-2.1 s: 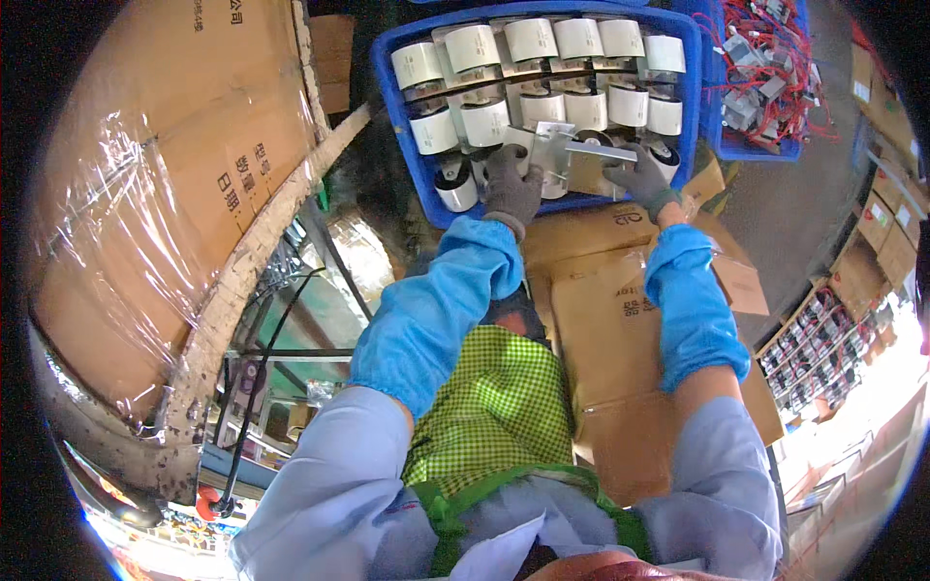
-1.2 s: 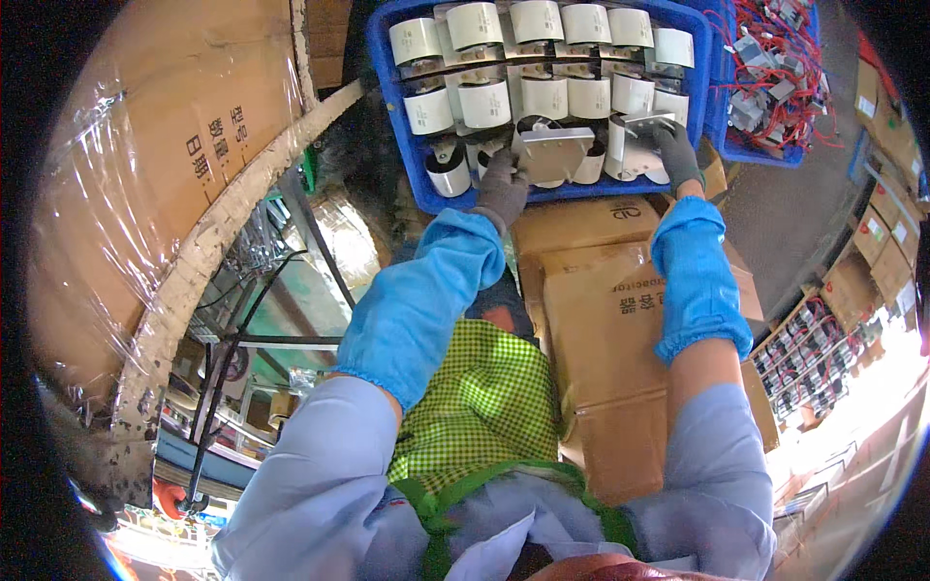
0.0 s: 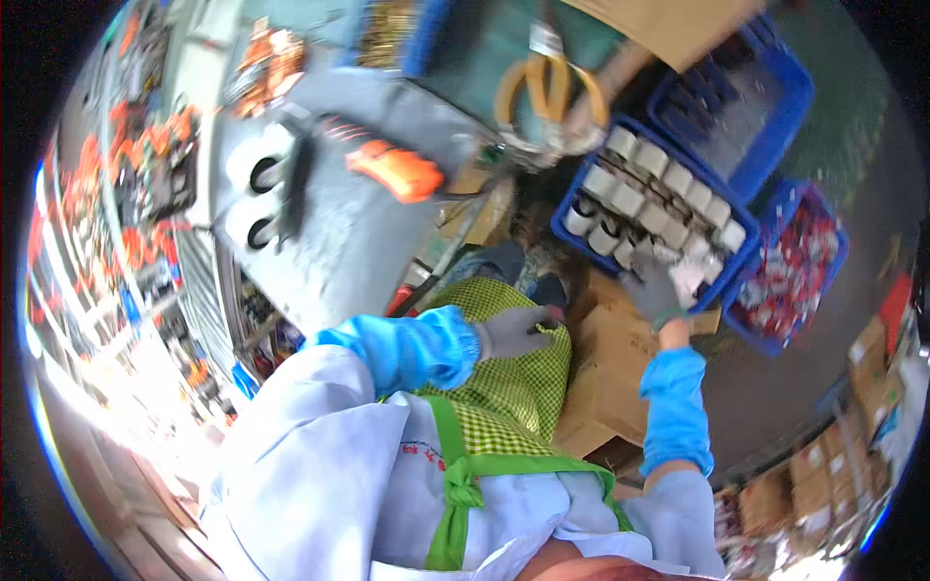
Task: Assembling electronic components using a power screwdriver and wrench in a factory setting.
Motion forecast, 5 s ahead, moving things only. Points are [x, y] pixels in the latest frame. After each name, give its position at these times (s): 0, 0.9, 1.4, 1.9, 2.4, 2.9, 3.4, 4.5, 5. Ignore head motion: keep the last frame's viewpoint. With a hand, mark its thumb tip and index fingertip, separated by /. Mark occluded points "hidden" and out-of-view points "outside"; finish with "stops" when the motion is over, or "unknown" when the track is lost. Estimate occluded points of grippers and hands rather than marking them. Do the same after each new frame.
white capacitor with metal bracket: [262, 225] [266, 232] [455, 338] [650, 224] [669, 205] stops
white capacitor with metal bracket: [264, 163] [247, 186] [685, 320] [691, 269] [694, 244] [696, 225] [699, 230] [705, 223] [705, 223]
left hand: [548, 334]/[553, 320] [273, 250]/[254, 237] [406, 309]/[465, 271] [651, 190]/[653, 204] [669, 190]/[658, 198] [671, 189]/[650, 188] [654, 197]/[646, 187] [613, 228]/[604, 208] [519, 287]/[519, 273]
right hand: [627, 279]/[636, 257] [256, 195]/[253, 176] [674, 358]/[708, 293] [707, 252]/[714, 252] [709, 238]/[706, 243] [731, 226]/[718, 232] [717, 234]/[716, 233] [714, 266]/[722, 269] [704, 428]/[716, 415]

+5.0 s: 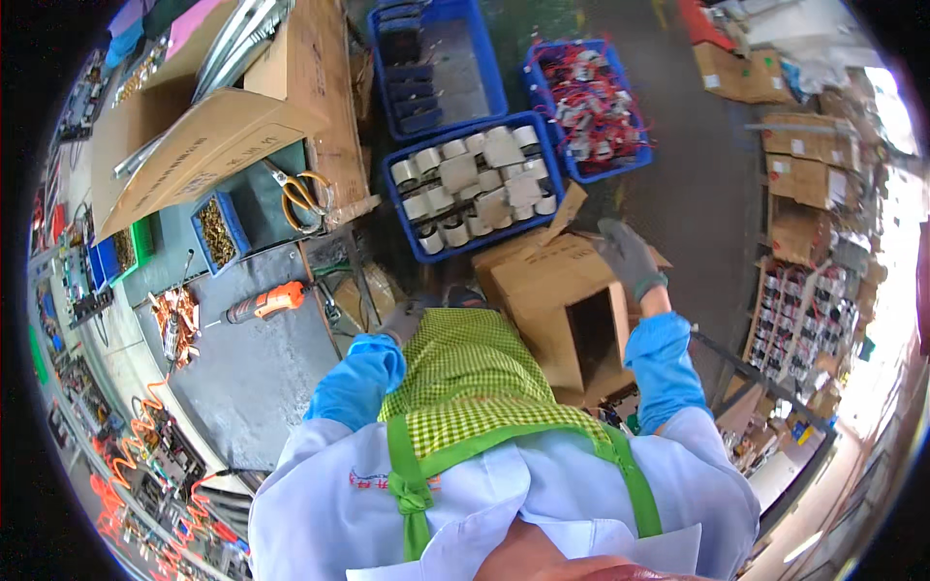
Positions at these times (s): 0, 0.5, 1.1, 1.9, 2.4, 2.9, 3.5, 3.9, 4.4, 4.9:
left hand: [425, 309]/[420, 303] [421, 265]/[415, 261] [556, 290]/[549, 249] [622, 473]/[659, 469] [622, 489]/[650, 491] [541, 309]/[548, 271] [539, 322]/[528, 286] [420, 326]/[399, 303] [401, 426]/[381, 410] [379, 470]/[366, 463]
right hand: [603, 245]/[607, 230] [575, 407]/[574, 404] [565, 459]/[567, 447] [598, 509]/[604, 499] [598, 516]/[603, 510] [579, 467]/[583, 452] [575, 405]/[578, 400] [586, 385]/[590, 378] [537, 378]/[548, 388] [491, 372]/[496, 367]

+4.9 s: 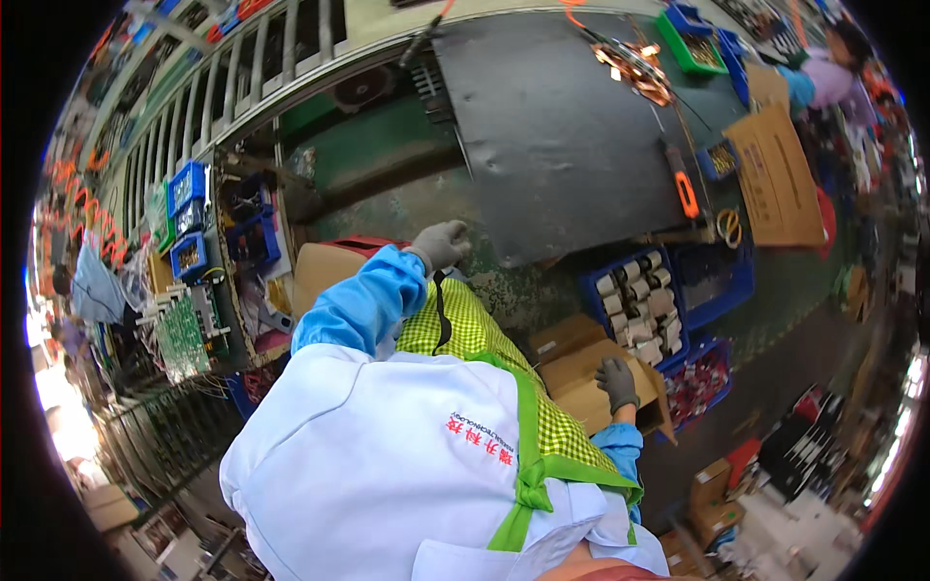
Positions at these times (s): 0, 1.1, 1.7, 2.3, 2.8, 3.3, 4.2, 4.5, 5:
bundle of metal brackets: [432, 90] [432, 90] [432, 94] [423, 93] [380, 176] [388, 173] [533, 122] [548, 139] [565, 146]
white plastic packing strap: hidden [412, 91] [416, 88] [405, 81] [362, 156] [366, 136] [524, 92] [555, 122] [584, 159]
left hand: [464, 244]/[459, 226] [481, 229]/[478, 227] [471, 193]/[474, 192] [468, 190]/[471, 191] [487, 217]/[488, 217] [431, 228]/[429, 226] [507, 141]/[526, 118] [511, 161]/[561, 164] [527, 163]/[570, 138]
right hand: [606, 357]/[601, 360] [433, 143]/[443, 136] [440, 87]/[457, 75] [425, 74]/[431, 76] [396, 168]/[401, 165] [392, 161]/[400, 159] [556, 180]/[580, 164] [566, 293]/[585, 289] [698, 254]/[706, 254]

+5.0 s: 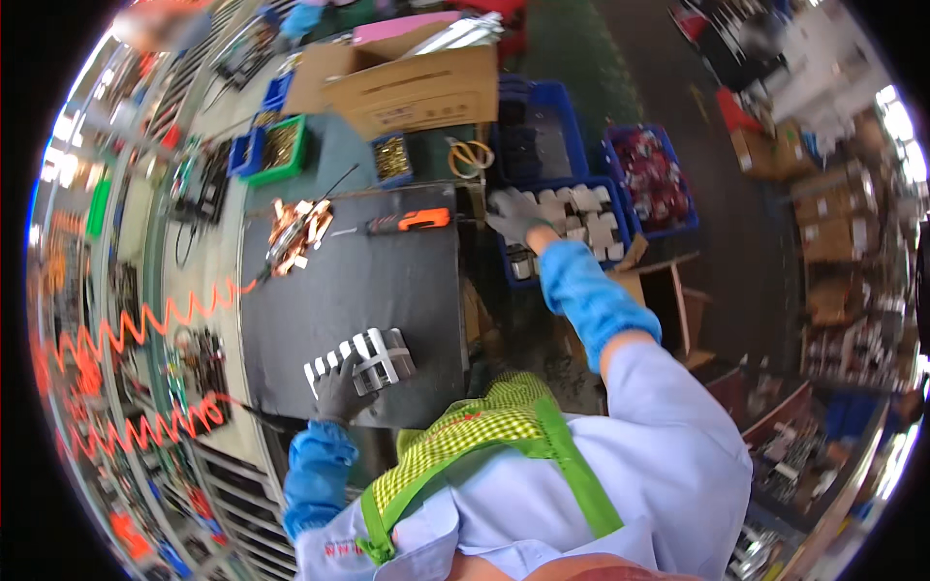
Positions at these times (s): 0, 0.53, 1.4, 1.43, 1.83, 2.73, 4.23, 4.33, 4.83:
yellow-handled scissors: [465, 155] [457, 151] [462, 346] [455, 354] [417, 380] [410, 348] [436, 180] stops
bundle of metal brackets: [360, 366] [363, 350] [363, 351] [361, 355] [348, 360] [344, 364] [360, 355] [351, 346] [372, 385]
white plastic packing strap: [372, 360] [352, 338] [357, 333] [355, 336] [347, 345] [346, 345] [359, 361] [346, 359] [396, 388]
left hand: [374, 396]/[355, 353] [352, 374]/[338, 351] [359, 366]/[348, 334] [360, 368]/[347, 335] [374, 371]/[354, 334] [377, 367]/[357, 337] [370, 378]/[382, 366] [356, 366]/[361, 354] [345, 397]/[365, 387]
right hand: [489, 218]/[492, 199] [455, 167]/[457, 156] [471, 354]/[465, 331] [463, 362]/[459, 339] [416, 386]/[422, 373] [413, 350]/[416, 342] [396, 306]/[393, 292] [389, 308]/[390, 297] [428, 375]/[426, 360]

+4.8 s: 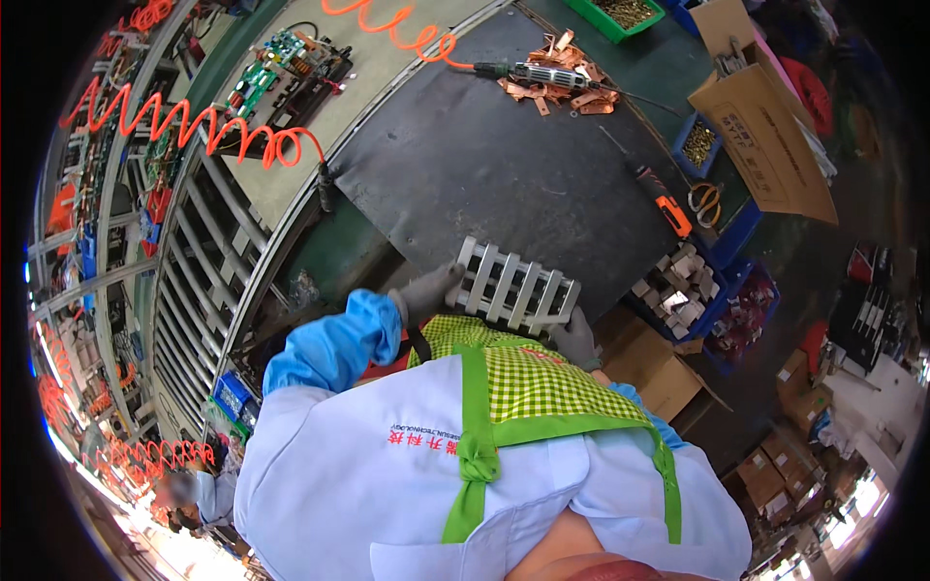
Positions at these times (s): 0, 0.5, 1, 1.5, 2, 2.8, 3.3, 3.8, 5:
orange power screwdriver: [666, 205] [659, 197] [672, 174] [673, 193] stops
square metal bracket plate: hidden hidden hidden hidden [627, 284] [608, 227] [617, 235] [640, 233] [655, 225]
square metal bracket plate: hidden hidden hidden hidden hidden [493, 168] [593, 176] [604, 162] [628, 178]
square metal bracket plate: hidden hidden hidden hidden hidden [579, 313] [579, 313] [579, 313] [609, 287]
white plastic packing strap: [541, 320] [468, 257] [457, 306] [469, 296] stops
left hand: [463, 265]/[480, 267] [470, 262]/[478, 261] [447, 296]/[447, 283] [455, 242]/[459, 221] [468, 254]/[462, 232] [491, 187]/[483, 166] [545, 197]/[557, 184] [622, 193]/[631, 184] [587, 315]/[613, 262]
right hand: [551, 318]/[557, 302] [645, 234]/[656, 209] [670, 190]/[686, 175] [569, 301]/[573, 297] [639, 308]/[633, 292] [622, 265]/[642, 254] [631, 253]/[630, 259] [654, 253]/[649, 255] [628, 276]/[615, 276]

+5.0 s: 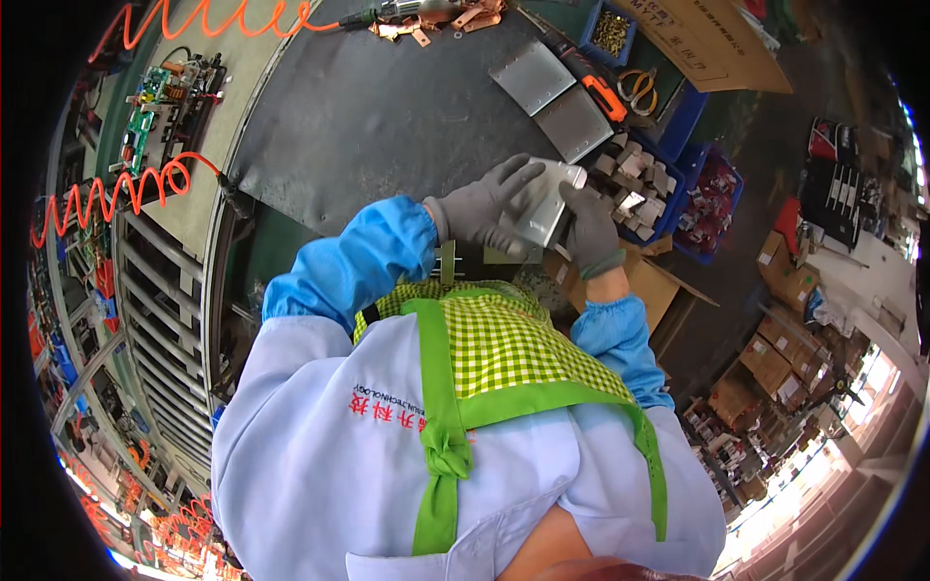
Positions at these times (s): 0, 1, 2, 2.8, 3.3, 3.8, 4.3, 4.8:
bundle of metal brackets: [448, 263] [448, 263] [448, 263] [448, 263] [468, 213] [533, 40] [512, 36] [539, 43]
square metal bracket plate: [541, 203] [489, 36] [496, 61] [480, 55] [480, 55] hidden hidden hidden
square metal bracket plate: [509, 253] [512, 241] [535, 208] [572, 126] stops
white plastic packing strap: [392, 255] [392, 255] [392, 255] [392, 255] [483, 223] [455, 38] [488, 78] outside
left hand: [522, 240]/[538, 175] [476, 16]/[476, 2] [503, 33]/[511, 29] [375, 245]/[385, 235] [438, 213]/[440, 186] [534, 49]/[511, 44] [476, 31]/[474, 23] [521, 11]/[520, 40]
right hand: [560, 187]/[546, 190] [536, 245]/[550, 229] [565, 213]/[568, 217] [487, 237]/[490, 222] [474, 222]/[468, 212] [549, 75]/[541, 67] [569, 97]/[576, 99] [561, 189]/[583, 135]

